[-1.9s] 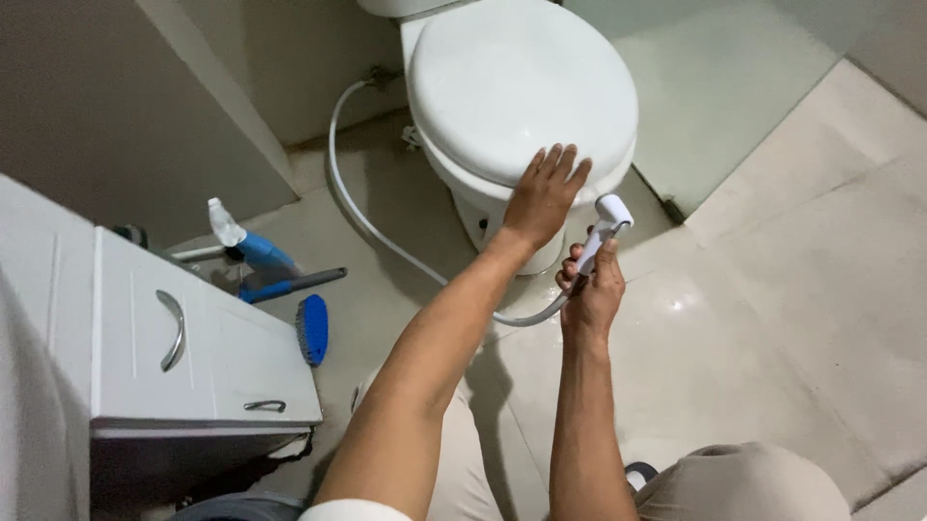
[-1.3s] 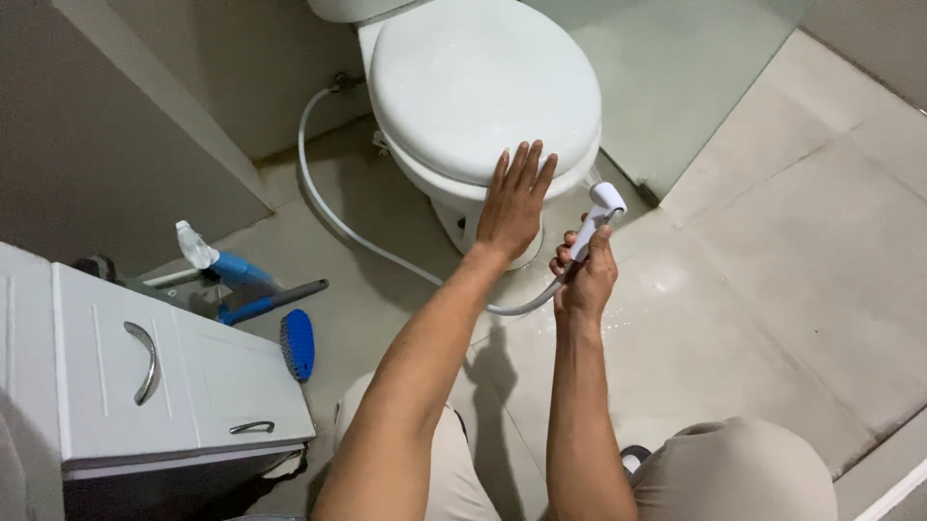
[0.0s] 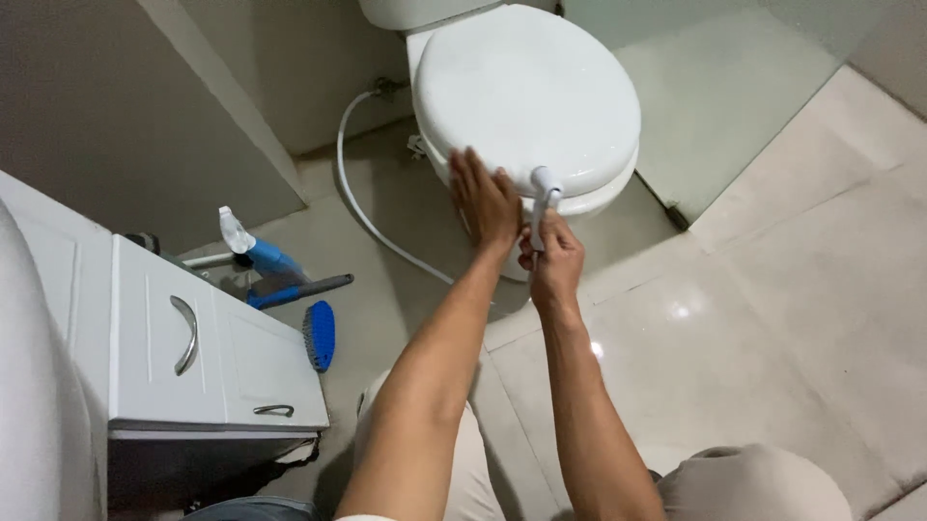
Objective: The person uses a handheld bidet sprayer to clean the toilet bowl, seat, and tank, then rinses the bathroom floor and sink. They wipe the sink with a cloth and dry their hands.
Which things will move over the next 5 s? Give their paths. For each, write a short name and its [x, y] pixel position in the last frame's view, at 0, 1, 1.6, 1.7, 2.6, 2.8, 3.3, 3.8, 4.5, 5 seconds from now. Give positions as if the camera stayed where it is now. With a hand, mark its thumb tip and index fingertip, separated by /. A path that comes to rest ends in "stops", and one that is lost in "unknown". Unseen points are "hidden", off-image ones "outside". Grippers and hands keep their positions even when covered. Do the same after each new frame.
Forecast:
white handheld bidet sprayer with hose: [545, 198] [653, 201] [512, 185] [494, 185] [528, 167] [568, 177] [603, 177] [497, 181] [462, 96] [439, 7]
left hand: [500, 171]/[471, 148] [591, 209]/[598, 170] [486, 166]/[468, 139] [470, 166]/[447, 140] [496, 163]/[493, 139] [529, 175]/[533, 149] [543, 182]/[549, 151] [454, 147]/[449, 126] [407, 99]/[407, 76] [384, 31]/[381, 8]
right hand: [551, 209]/[536, 220] [671, 206]/[636, 214] [519, 196]/[506, 210] [502, 194]/[489, 201] [533, 186]/[517, 190] [574, 192]/[556, 197] [618, 191]/[593, 197] [504, 198]/[490, 201] [470, 116]/[461, 110] [448, 38]/[445, 26]

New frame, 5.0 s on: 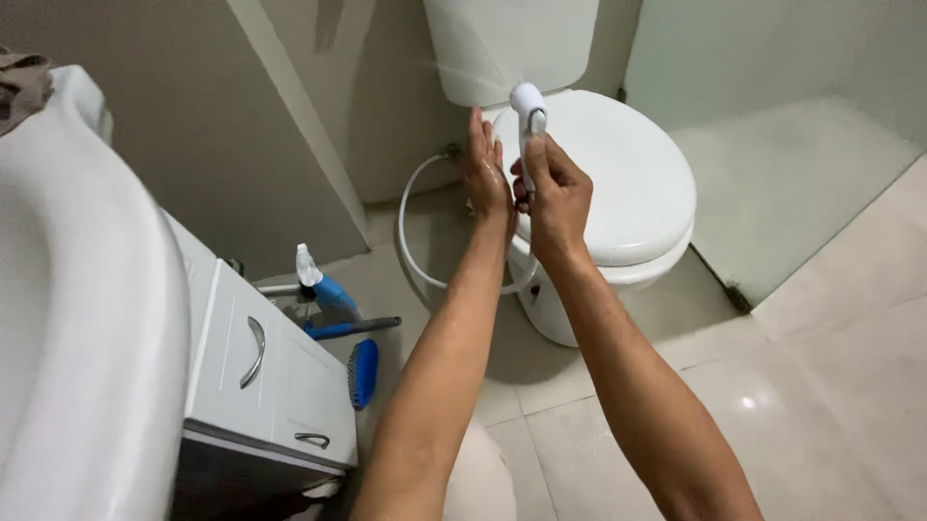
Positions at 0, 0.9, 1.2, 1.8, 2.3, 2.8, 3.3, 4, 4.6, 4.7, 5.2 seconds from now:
white handheld bidet sprayer with hose: [530, 119] [625, 27] [691, 24] outside outside outside outside [608, 13] [723, 28] [726, 46] [729, 129]
left hand: [474, 129]/[472, 110] [545, 78]/[533, 46] [552, 84]/[542, 48] outside [531, 140]/[531, 115] [469, 44]/[466, 37] [428, 3]/[435, 10] [477, 123]/[475, 121] [533, 213]/[524, 191] stops
right hand: [536, 143]/[532, 132] [638, 37]/[604, 60] [716, 22]/[677, 37] outside outside outside outside [625, 14]/[603, 44] [755, 33]/[708, 57] [757, 47]/[713, 67] [760, 132]/[718, 141]

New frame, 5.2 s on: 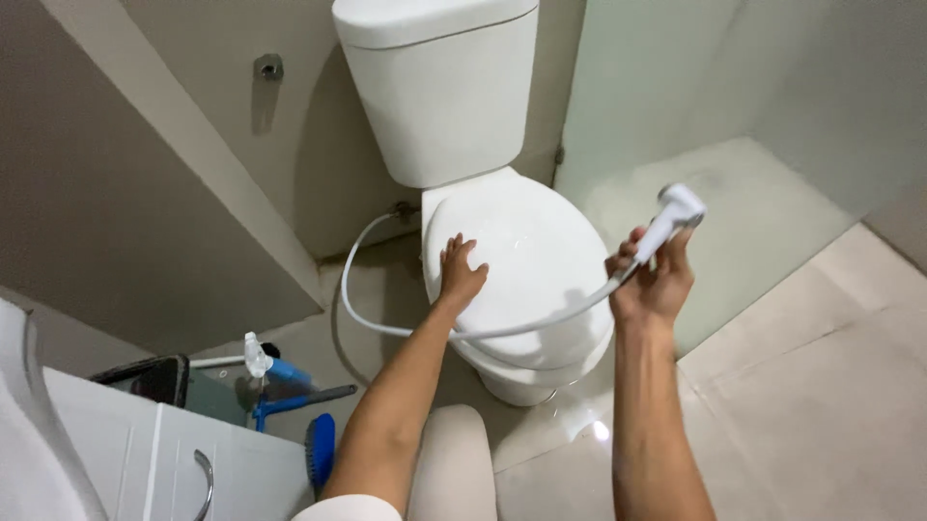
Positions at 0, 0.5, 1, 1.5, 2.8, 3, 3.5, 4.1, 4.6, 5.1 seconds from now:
white handheld bidet sprayer with hose: [669, 219] [572, 233] [519, 239] [416, 250] [424, 234] [476, 204] [574, 197] [679, 125] [663, 97] outside
left hand: [488, 268]/[478, 245] [518, 314]/[535, 325] [433, 283]/[460, 277] [314, 271]/[340, 237] [347, 241]/[363, 215] [376, 229]/[399, 201] [455, 229]/[475, 205] [514, 223]/[536, 224] [508, 91]/[546, 134] [297, 60]/[361, 95]
right hand: [696, 227]/[660, 228] [593, 256]/[546, 232] [533, 273]/[496, 232] [428, 285]/[418, 282] [428, 268]/[425, 272] [481, 240]/[474, 253] [576, 223]/[547, 236] [694, 137]/[653, 161] [667, 114]/[643, 129] [360, 5]/outside

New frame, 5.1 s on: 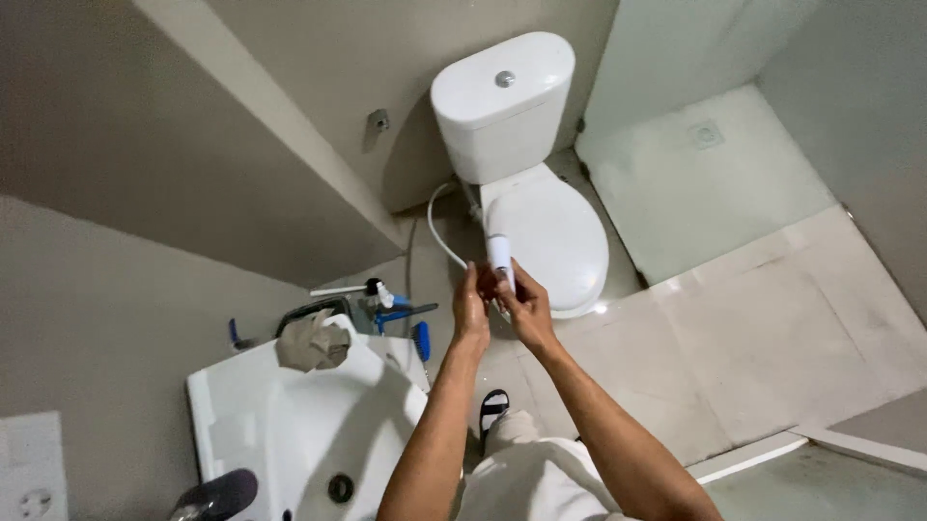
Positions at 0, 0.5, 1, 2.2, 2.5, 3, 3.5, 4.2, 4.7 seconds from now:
white handheld bidet sprayer with hose: [500, 259] [487, 276] [566, 281] [596, 290] [560, 288] [542, 277] [553, 305] [581, 322] [574, 317]
left hand: [470, 267]/[488, 268] [445, 267]/[456, 262] [493, 282]/[504, 280] [548, 301]/[554, 281] [571, 315]/[577, 280] [525, 297]/[557, 269] [531, 319]/[579, 292] [565, 348]/[602, 313] [558, 339]/[593, 306]
right hand: [501, 283]/[505, 258] [489, 295]/[487, 285] [564, 286]/[564, 281] [567, 305]/[586, 287] [538, 310]/[556, 285] [519, 299]/[538, 271] [531, 315]/[549, 296] [556, 328]/[563, 317] [555, 328]/[565, 308]

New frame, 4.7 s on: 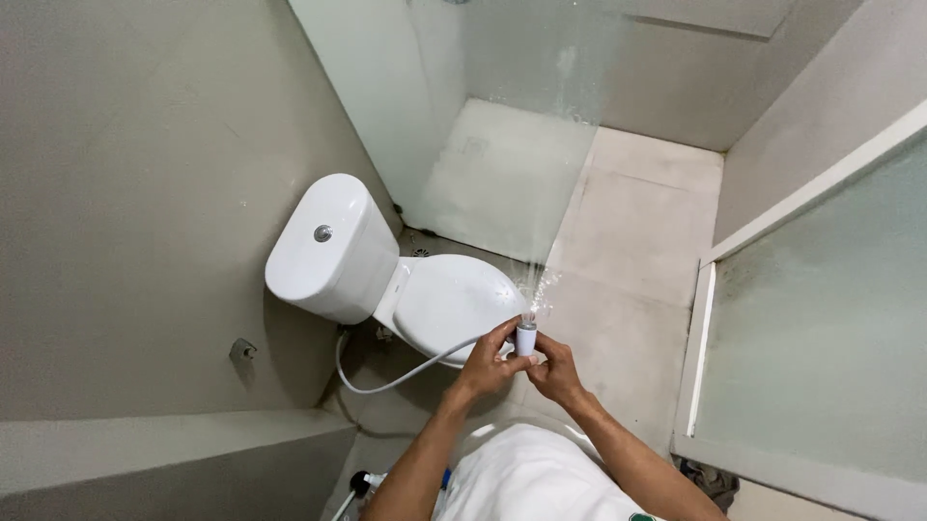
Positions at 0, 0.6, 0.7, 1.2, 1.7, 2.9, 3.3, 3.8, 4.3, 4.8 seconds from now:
white handheld bidet sprayer with hose: [526, 339] [481, 313] [473, 308] [452, 312] [497, 335] [513, 338] [499, 344] [500, 352] [516, 352] [550, 348]
left hand: [534, 365]/[528, 318] [495, 335]/[484, 298] [487, 332]/[475, 295] [470, 327]/[455, 299] [512, 350]/[504, 336] [525, 341]/[517, 349] [511, 347]/[501, 360] [511, 352]/[503, 369] [530, 351]/[519, 364] [563, 352]/[548, 366]
right hand: [523, 358]/[514, 339] [485, 330]/[474, 306] [476, 326]/[464, 303] [455, 330]/[442, 312] [501, 371]/[495, 354] [500, 373]/[498, 365] [498, 379]/[493, 368] [496, 383]/[493, 374] [512, 382]/[508, 374] [535, 371]/[534, 364]

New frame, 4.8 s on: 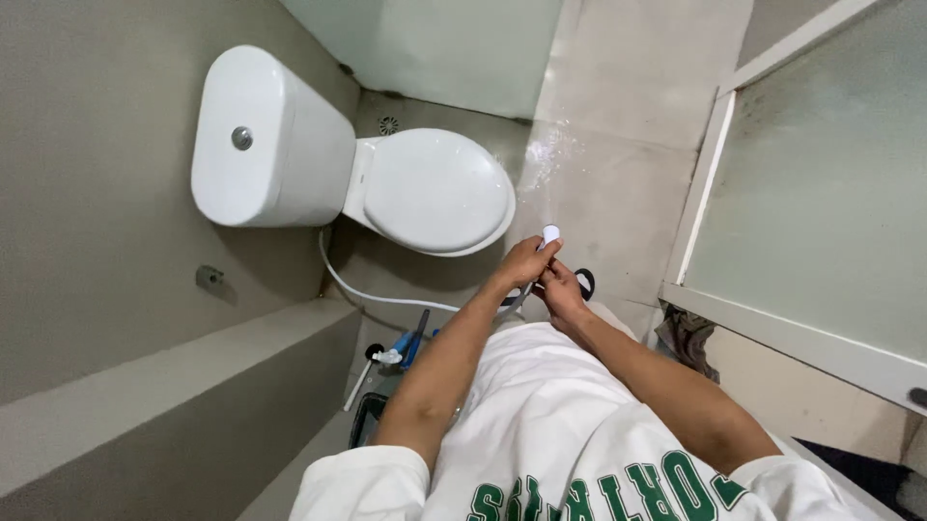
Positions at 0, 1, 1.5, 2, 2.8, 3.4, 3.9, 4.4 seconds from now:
white handheld bidet sprayer with hose: [549, 237] [593, 239] [597, 237] [595, 229] [585, 223] [592, 214] [589, 220] [596, 226]
left hand: [563, 244]/[549, 256] [605, 243]/[580, 246] [621, 246]/[592, 244] [614, 240]/[584, 241] [604, 233]/[579, 235] [603, 228]/[584, 220] [606, 232]/[581, 226] [614, 237]/[588, 226]
right hand: [534, 266]/[532, 256] [570, 256]/[564, 251] [568, 264]/[563, 264] [577, 257]/[566, 257] [574, 252]/[564, 246] [563, 241]/[561, 234] [556, 247]/[558, 242] [560, 247]/[561, 241]

